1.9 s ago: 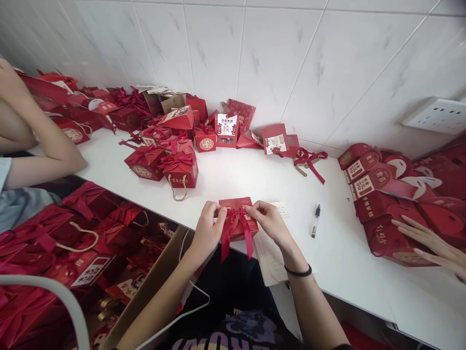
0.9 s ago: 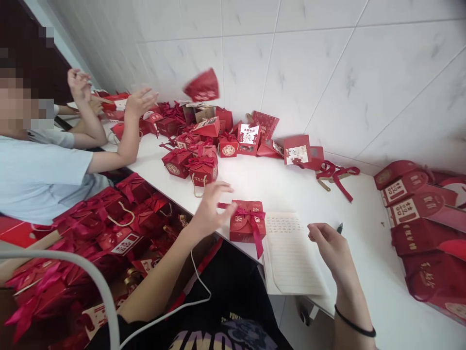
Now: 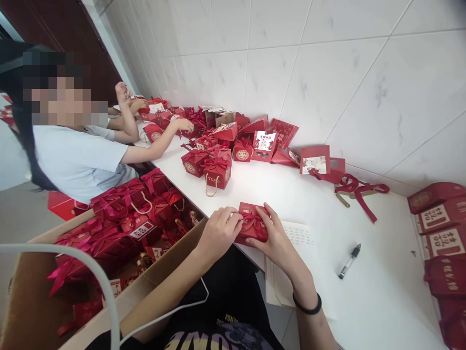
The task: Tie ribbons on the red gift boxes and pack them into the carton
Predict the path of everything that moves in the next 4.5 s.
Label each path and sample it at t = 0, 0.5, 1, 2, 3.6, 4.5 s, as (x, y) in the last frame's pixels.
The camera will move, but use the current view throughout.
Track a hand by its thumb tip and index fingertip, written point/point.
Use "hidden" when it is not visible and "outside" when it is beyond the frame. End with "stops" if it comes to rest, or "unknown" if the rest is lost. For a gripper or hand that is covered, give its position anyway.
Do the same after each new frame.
small red gift box with ribbon bow: (252, 223) (252, 223) (238, 233) (84, 227) hidden hidden
clear pen with black grip: (349, 262) (349, 262) (349, 262) hidden (340, 246) (341, 247)
lined paper notebook: (294, 264) (294, 264) (294, 264) (294, 264) (294, 264) (293, 250)
left hand: (240, 220)/(241, 221) (237, 264)/(238, 267) (234, 258)/(246, 218) (48, 235)/(77, 224) (224, 217)/(226, 207) (307, 278)/(312, 263)
right hand: (249, 237)/(255, 208) (250, 236)/(262, 204) (235, 244)/(245, 212) (225, 246)/(223, 232) (342, 244)/(340, 234) (308, 233)/(317, 250)

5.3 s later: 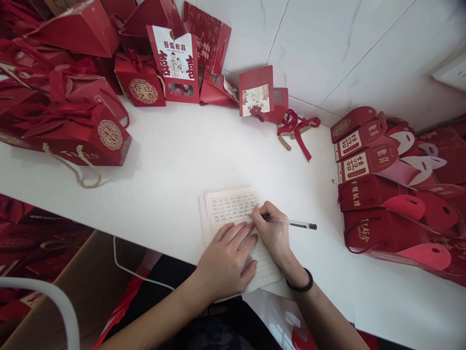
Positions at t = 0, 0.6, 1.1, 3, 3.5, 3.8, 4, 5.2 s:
clear pen with black grip: (288, 222) (288, 221) (318, 221) hidden hidden (286, 219) (302, 231) (291, 210)
lined paper notebook: (237, 236) (238, 237) (243, 247) (216, 208) (216, 208) (216, 208) (216, 208) (241, 247)
left hand: (255, 259)/(259, 237) (255, 259)/(258, 236) (246, 261)/(254, 252) unknown
right hand: (255, 207)/(265, 222) (256, 208)/(267, 223) (290, 191)/(289, 204) unknown

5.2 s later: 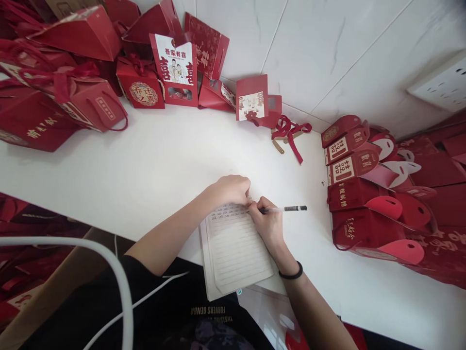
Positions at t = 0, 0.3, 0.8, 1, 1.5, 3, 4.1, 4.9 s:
red gift box with red cord handle: (95, 102) (95, 102) (95, 102) (95, 102) (95, 102) outside outside outside
clear pen with black grip: (282, 209) (282, 211) (282, 213) (291, 210) (301, 206) (294, 275) outside hidden
lined paper notebook: (235, 245) (236, 245) (237, 246) (237, 246) (229, 238) (224, 245) stops
right hand: (254, 204)/(265, 215) (255, 205)/(265, 215) (256, 205)/(266, 215) (262, 206)/(273, 216) (276, 192)/(283, 209) (261, 245)/(238, 236) outside unknown

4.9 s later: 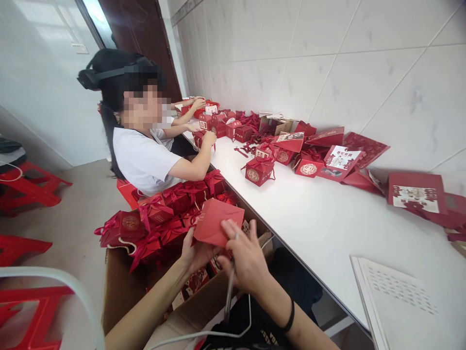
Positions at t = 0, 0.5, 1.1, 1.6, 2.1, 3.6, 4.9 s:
red gift box with red cord handle: (218, 224) (211, 225) (217, 190) (218, 189) hidden hidden hidden
clear pen with black grip: (231, 282) (254, 268) (245, 280) (248, 284) (386, 344) outside outside
lined paper notebook: (404, 309) (404, 309) (404, 309) (404, 309) (404, 309) (412, 333) (415, 334)
left hand: (198, 225)/(213, 224) (195, 224)/(205, 224) (230, 193)/(213, 186) (227, 195)/(214, 186) (285, 216)/(281, 202) (430, 292)/(419, 284) (426, 292)/(420, 286)
right hand: (227, 249)/(229, 250) (247, 243)/(247, 243) (245, 263)/(240, 263) (246, 264)/(242, 262) (385, 318)/(370, 311) (446, 294)/(464, 316) (450, 298)/outside

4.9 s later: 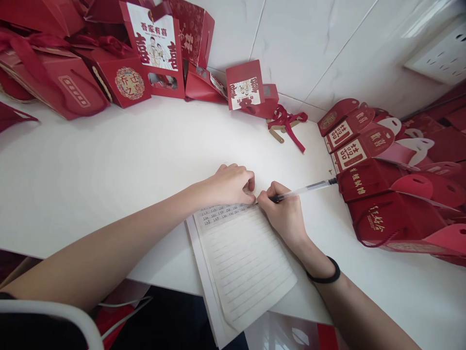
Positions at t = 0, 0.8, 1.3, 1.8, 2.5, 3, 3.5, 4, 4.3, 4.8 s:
red gift box with gold emblem and bow: (11, 117) (11, 117) outside (12, 122) (169, 212) (183, 217) (182, 217) (188, 223) stops
clear pen with black grip: (300, 191) (330, 182) hidden hidden hidden hidden hidden (231, 328) outside outside
lined paper notebook: (241, 264) (232, 253) outside stops
left hand: (252, 199)/(249, 194) (248, 174)/(247, 174) unknown
right hand: (264, 194)/(276, 205) (295, 169)/(301, 187) unknown

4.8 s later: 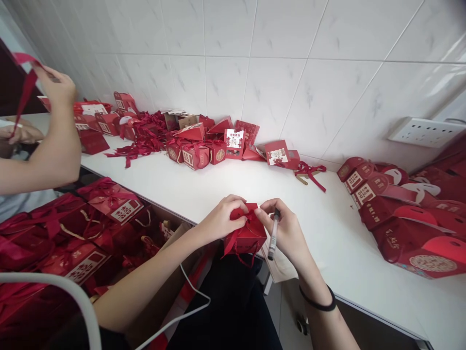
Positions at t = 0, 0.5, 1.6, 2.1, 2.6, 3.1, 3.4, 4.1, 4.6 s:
clear pen with black grip: (274, 235) (270, 234) (275, 239) (287, 242) (275, 250) (273, 240) (275, 228) (279, 224) (270, 253)
right hand: (257, 208)/(260, 213) (251, 211)/(259, 213) (253, 216)/(258, 214) (257, 219)/(261, 215) (255, 221)/(258, 223) (257, 215)/(265, 220) (256, 210)/(266, 213) (261, 212)/(268, 217) (264, 224)/(271, 231)

